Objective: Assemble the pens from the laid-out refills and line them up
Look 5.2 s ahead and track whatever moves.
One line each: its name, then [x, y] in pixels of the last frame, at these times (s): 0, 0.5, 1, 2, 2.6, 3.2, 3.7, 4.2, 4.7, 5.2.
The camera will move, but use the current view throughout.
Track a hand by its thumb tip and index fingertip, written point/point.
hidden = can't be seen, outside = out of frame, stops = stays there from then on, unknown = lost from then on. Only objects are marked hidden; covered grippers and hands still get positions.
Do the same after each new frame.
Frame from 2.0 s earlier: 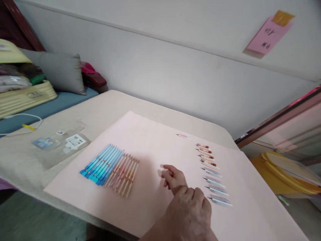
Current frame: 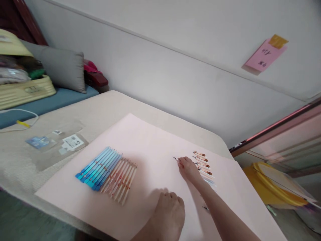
pink pen front section: hidden hidden hidden [170, 187] [160, 175] [159, 172] [170, 180] [170, 179] [168, 176] [152, 165]
pink patterned pen barrel: hidden [178, 200] [193, 214] stops
pen refill: [177, 159] [174, 191] [186, 194] [192, 193] [190, 191] [191, 197] [193, 197] [192, 196] [193, 195] [175, 177]
left hand: [178, 212]/[178, 201] [174, 211]/[175, 202] [167, 198]/[167, 196] [178, 187]/[174, 186] [161, 172]/[162, 173] [165, 170]/[163, 172] [178, 180]/[175, 182] [177, 180]/[174, 182] [178, 181]/[174, 178] [162, 168]/[160, 169]
right hand: [180, 163]/[178, 161] [175, 193]/[173, 191] [185, 192]/[183, 194] [182, 196]/[181, 200] [188, 199]/[185, 200] [184, 201]/[185, 208] [182, 199]/[180, 202] [181, 199]/[179, 201] [183, 200]/[181, 198] [187, 200]/[184, 202]

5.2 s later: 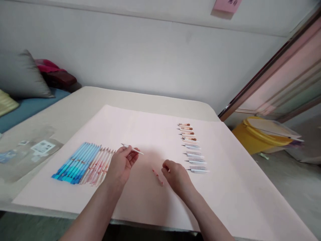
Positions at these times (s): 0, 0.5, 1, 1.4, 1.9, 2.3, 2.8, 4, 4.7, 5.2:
pink pen front section: [128, 147] [131, 148] [132, 149] [132, 149] [129, 148] [129, 148] [134, 148] [136, 149] stops
pink patterned pen barrel: [158, 177] [158, 170] [157, 161] [156, 160] [153, 162] [152, 162] [151, 163] [151, 162] stops
left hand: [134, 147]/[132, 148] [136, 148]/[135, 149] [136, 149]/[135, 150] [136, 148]/[136, 150] [134, 148]/[133, 149] [134, 148]/[132, 150] [139, 148]/[138, 150] [141, 149]/[141, 151] stops
right hand: [165, 168]/[163, 171] [160, 171]/[162, 175] [159, 167]/[160, 163] [158, 167]/[159, 164] [158, 168]/[158, 166] [159, 169]/[158, 166] [157, 168]/[156, 166] [157, 164]/[156, 163] [156, 163]/[154, 162] [155, 162]/[153, 161]

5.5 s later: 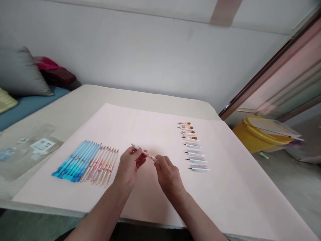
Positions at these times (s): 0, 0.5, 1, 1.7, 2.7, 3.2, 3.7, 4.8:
pink pen front section: [137, 148] [137, 148] [137, 148] [138, 148] [140, 151] [141, 151] [127, 162] [114, 161]
pink patterned pen barrel: [152, 158] [152, 158] [151, 161] [150, 162] [151, 170] [150, 172] [128, 180] [110, 178]
left hand: [142, 147]/[142, 150] [143, 148]/[142, 150] [142, 147]/[142, 150] [141, 147]/[138, 144] [143, 148]/[137, 139] [140, 149]/[133, 142] [179, 196]/[182, 186] [176, 195]/[176, 194]
right hand: [158, 163]/[155, 159] [156, 163]/[153, 162] [154, 163]/[154, 166] [153, 165]/[153, 167] [153, 166]/[152, 170] [149, 168]/[148, 169] [131, 177]/[130, 177] [114, 187]/[111, 175]

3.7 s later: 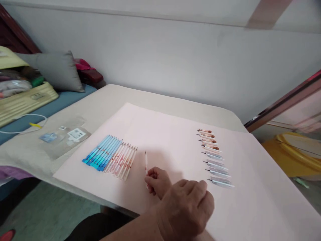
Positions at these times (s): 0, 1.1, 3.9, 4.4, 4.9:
pink pen front section: [146, 161] [136, 158] [139, 157] stops
pink patterned pen barrel: [147, 178] [131, 173] stops
left hand: [207, 206]/[209, 197] [202, 205]/[201, 203] [203, 192]/[189, 164] [203, 195]/[187, 159] [210, 205]/[193, 164]
right hand: [149, 176]/[149, 176] [134, 183]/[131, 170] [182, 169]/[173, 174] [186, 179]/[176, 179] [190, 179]/[178, 182]

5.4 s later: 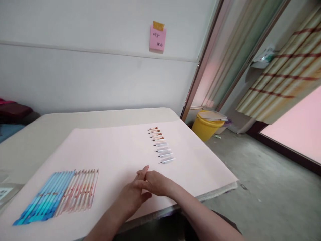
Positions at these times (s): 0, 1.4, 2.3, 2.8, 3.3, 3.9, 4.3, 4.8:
pale blue pen front section: [168, 162] [157, 166] [139, 175] [138, 178] [131, 179] [117, 170] [115, 168] [115, 168]
pen refill: [167, 161] [156, 165] [138, 171] [137, 171] [135, 170] [132, 170] [130, 174] [131, 174]
left hand: [149, 192]/[146, 166] [141, 190]/[143, 184] [131, 178]/[131, 180] [129, 172]/[127, 169] [130, 174]/[129, 173] [116, 168]/[114, 167] [115, 166]/[113, 166] [114, 165]/[112, 166]
right hand: [135, 184]/[137, 181] [164, 166]/[161, 166] [149, 175]/[148, 174] [146, 177]/[144, 177] [138, 175]/[140, 177] [141, 174]/[141, 177] [140, 176]/[140, 180] [142, 176]/[141, 180]

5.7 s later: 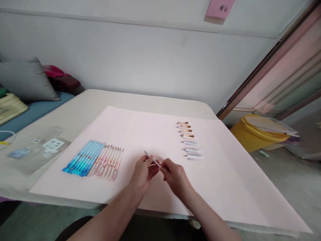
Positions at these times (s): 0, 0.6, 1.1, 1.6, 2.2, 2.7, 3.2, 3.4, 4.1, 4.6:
pale blue pen front section: [150, 157] [149, 158] [136, 149] [135, 149] [142, 151] stops
pale blue pen barrel: hidden hidden [164, 161] [160, 161] [158, 162] [157, 163] [155, 163] stops
pen refill: [156, 163] [156, 164] [144, 152] [145, 154] hidden hidden hidden hidden hidden hidden
left hand: [154, 156]/[154, 158] [153, 158]/[153, 160] [139, 149]/[138, 150] [139, 148]/[139, 150] [146, 151]/[146, 152] [148, 149]/[148, 152] [146, 148]/[147, 151] [146, 149]/[146, 148] [144, 147]/[144, 146] [144, 147]/[143, 146]
right hand: [163, 167]/[162, 171] [161, 168]/[161, 170] [170, 164]/[169, 164] [166, 165]/[166, 166] [164, 166]/[163, 168] [161, 166]/[161, 172] [158, 166]/[159, 173] [157, 168]/[158, 174] stops

